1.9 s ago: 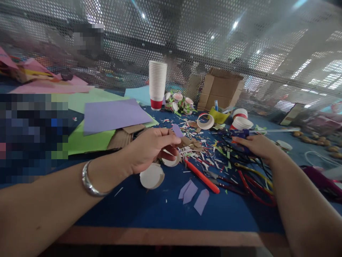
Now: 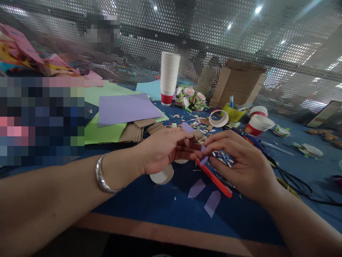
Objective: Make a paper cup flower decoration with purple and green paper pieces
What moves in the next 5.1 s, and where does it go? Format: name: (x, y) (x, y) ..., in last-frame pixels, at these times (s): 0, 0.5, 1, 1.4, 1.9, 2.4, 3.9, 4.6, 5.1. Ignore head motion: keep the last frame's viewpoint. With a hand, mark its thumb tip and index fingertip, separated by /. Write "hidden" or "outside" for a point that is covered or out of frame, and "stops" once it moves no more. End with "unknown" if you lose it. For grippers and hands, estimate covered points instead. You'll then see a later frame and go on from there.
purple paper petal on a cardboard piece: (188, 128) (188, 129) (189, 126) (193, 129) (197, 131) (200, 133) (204, 139) stops
left hand: (198, 134)/(202, 143) (194, 134)/(199, 143) (196, 132)/(197, 138) (200, 138)/(199, 139) (202, 140)/(200, 141) (205, 143)/(202, 143) (208, 157)/(202, 159) stops
right hand: (209, 154)/(204, 155) (210, 155)/(204, 153) (206, 149)/(211, 142) (205, 149)/(211, 143) (206, 149)/(212, 142) (206, 150)/(210, 143) (206, 151)/(208, 148) (206, 154)/(208, 152) (205, 153)/(207, 154)

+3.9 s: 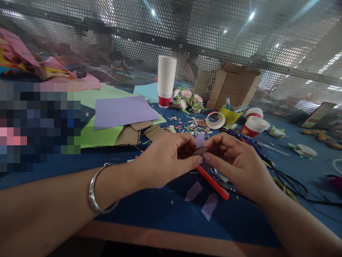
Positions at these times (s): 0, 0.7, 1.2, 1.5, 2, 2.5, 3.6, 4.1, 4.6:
purple paper petal on a cardboard piece: (200, 142) (199, 143) (200, 143) (200, 142) (202, 140) (190, 144) stops
purple paper petal: (204, 161) (203, 161) (203, 162) (203, 162) (206, 156) hidden (215, 152) (217, 150) (213, 150)
left hand: (205, 160)/(198, 162) (202, 159)/(197, 162) (204, 160)/(198, 163) (203, 159)/(198, 161) (207, 157)/(195, 139) (210, 155)/(196, 137) (203, 160)/(204, 148) (202, 159)/(205, 149) (205, 156)/(200, 134)
right hand: (203, 154)/(205, 151) (202, 156)/(204, 154) (202, 155)/(204, 157) (203, 155)/(204, 157) (207, 151)/(208, 151) (207, 157)/(204, 154) (207, 158)/(207, 146) (208, 157)/(209, 143) (209, 152)/(208, 148)

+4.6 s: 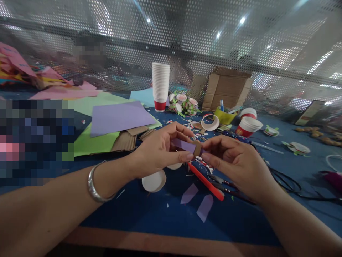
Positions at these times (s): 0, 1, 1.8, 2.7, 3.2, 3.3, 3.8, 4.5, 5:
purple paper petal on a cardboard piece: (185, 146) (184, 149) (184, 155) (190, 153) (180, 148) (180, 149) (188, 144) stops
white paper cup bottom: (174, 164) (174, 164) (174, 164) (174, 164) (174, 164) (174, 164) (174, 164) (180, 150) (183, 150)
left hand: (197, 159)/(192, 138) (193, 161)/(197, 150) (196, 166)/(198, 150) (194, 149)/(192, 139) (193, 154)/(191, 141) (193, 154)/(191, 140) (179, 136)/(178, 133) (174, 143)/(172, 143) (193, 160)/(194, 146)
right hand: (201, 155)/(201, 151) (198, 157)/(197, 156) (197, 161)/(199, 164) (197, 158)/(197, 160) (196, 160)/(194, 147) (196, 161)/(194, 147) (198, 155)/(199, 144) (197, 155)/(199, 143) (195, 155)/(197, 145)

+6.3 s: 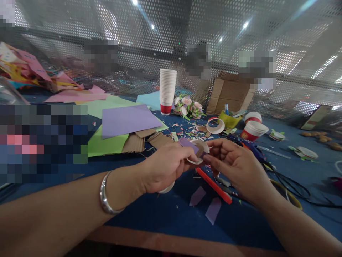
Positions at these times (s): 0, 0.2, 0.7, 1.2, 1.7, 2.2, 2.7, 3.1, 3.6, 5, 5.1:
purple paper petal on a cardboard piece: (189, 146) (189, 147) (171, 127) (171, 127) (172, 130) (173, 130) (173, 130) (177, 135) (183, 141) (193, 134) (193, 134)
purple paper petal: (206, 156) (206, 157) (188, 136) (187, 137) (184, 141) (184, 142) (186, 140) hidden hidden hidden hidden
white paper cup bottom: (197, 152) (197, 153) (180, 133) (179, 133) (177, 136) (179, 137) (180, 136) (184, 147) (187, 147) (192, 143) (192, 143)
white paper cup bottom: (165, 187) (165, 187) (165, 187) (170, 182) (180, 166) (181, 165) (188, 159) (194, 150) (196, 150) (201, 145) (200, 145)
left hand: (201, 160)/(208, 156) (206, 154)/(214, 155) (185, 133)/(187, 134) (184, 132)/(185, 134) (186, 137)/(186, 142) (185, 138)/(184, 142) (187, 136)/(187, 140) (194, 134)/(200, 148) (208, 159)/(203, 156) (204, 153)/(198, 137) (204, 152)/(198, 138)
right hand: (202, 156)/(202, 148) (202, 154)/(202, 148) (190, 176)/(187, 171) (177, 183)/(181, 187) (188, 159)/(187, 159) (183, 174)/(181, 155) (187, 168)/(189, 146) (196, 159)/(197, 139) (201, 159)/(197, 139) (202, 155)/(200, 135) (201, 155)/(200, 136)

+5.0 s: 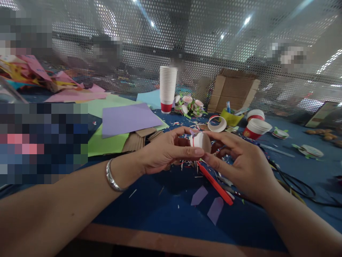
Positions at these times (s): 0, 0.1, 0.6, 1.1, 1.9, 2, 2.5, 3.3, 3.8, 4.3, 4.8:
purple paper petal on a cardboard piece: (194, 133) (194, 133) (197, 135) (197, 135) hidden hidden hidden (199, 137) (196, 141) (193, 145) hidden
white paper cup bottom: (193, 142) (193, 142) (196, 143) (196, 143) (197, 145) (197, 145) (197, 146) (199, 147) (198, 147) (194, 150) (192, 151)
white paper cup bottom: (202, 143) (201, 144) (203, 145) (204, 144) (205, 146) (205, 146) (206, 148) (206, 148) (206, 149) (202, 151) (200, 155)
left hand: (206, 152)/(199, 136) (205, 151)/(199, 137) (208, 153)/(196, 141) (206, 154)/(196, 140) (206, 157)/(196, 142) (206, 157)/(197, 142) (205, 158)/(197, 142) (206, 156)/(198, 144) (206, 156)/(199, 144) (204, 165)/(203, 142) (204, 159)/(202, 144)
right hand: (203, 154)/(201, 134) (203, 154)/(201, 135) (203, 157)/(201, 135) (205, 156)/(200, 137) (205, 156)/(200, 138) (205, 157)/(201, 138) (207, 157)/(201, 137) (204, 160)/(200, 142) (203, 160)/(200, 142) (203, 162)/(198, 139) (203, 165)/(194, 145)

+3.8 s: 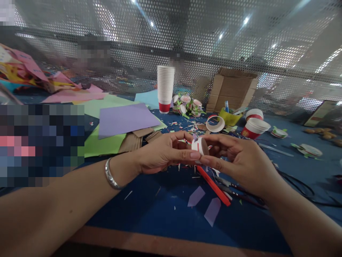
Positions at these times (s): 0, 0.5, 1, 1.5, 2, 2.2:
white paper cup bottom: (194, 147) (190, 150) (189, 151) hidden hidden hidden
white paper cup bottom: (202, 148) (199, 151) (197, 156) (194, 147) (194, 144) (193, 143)
left hand: (202, 156)/(196, 144) (200, 165)/(200, 142) (200, 159)/(198, 143) (199, 152)/(195, 133) (203, 147)/(193, 133) (203, 147)/(193, 131)
right hand: (199, 160)/(197, 141) (200, 162)/(194, 139) (200, 166)/(190, 145) (199, 155)/(199, 138) (209, 144)/(204, 138) (210, 143)/(206, 139)

